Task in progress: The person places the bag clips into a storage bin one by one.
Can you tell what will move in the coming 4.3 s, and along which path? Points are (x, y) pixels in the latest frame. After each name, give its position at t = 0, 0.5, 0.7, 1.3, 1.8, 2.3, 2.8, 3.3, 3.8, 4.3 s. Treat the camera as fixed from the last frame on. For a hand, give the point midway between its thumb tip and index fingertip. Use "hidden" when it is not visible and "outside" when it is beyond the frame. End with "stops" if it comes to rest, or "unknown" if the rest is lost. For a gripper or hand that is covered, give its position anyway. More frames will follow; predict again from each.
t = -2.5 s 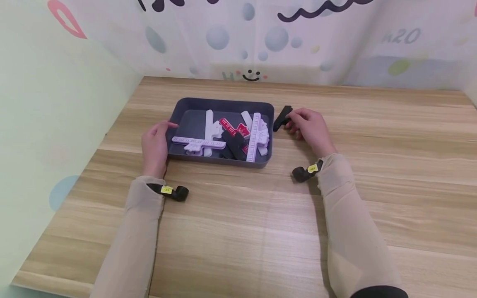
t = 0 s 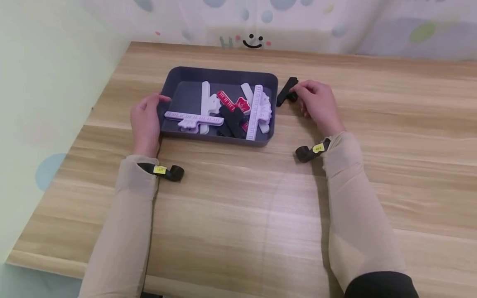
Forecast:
left hand: (162, 96) (163, 96) (162, 96) (162, 97) (161, 97) (162, 97) (163, 102) (162, 105) stops
right hand: (293, 88) (293, 88) (293, 88) (291, 89) (282, 92) (275, 94) (272, 97) (279, 95) (283, 95) (293, 94)

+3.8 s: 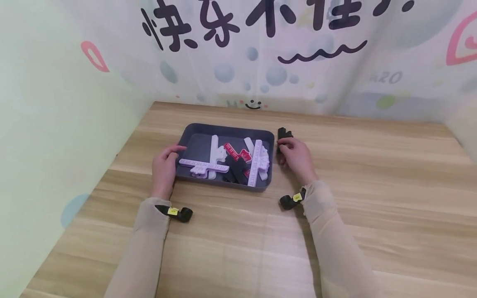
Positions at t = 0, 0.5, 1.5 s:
black bag clip: (282, 140) (282, 142) (250, 147)
right hand: (278, 143) (286, 143) (250, 149)

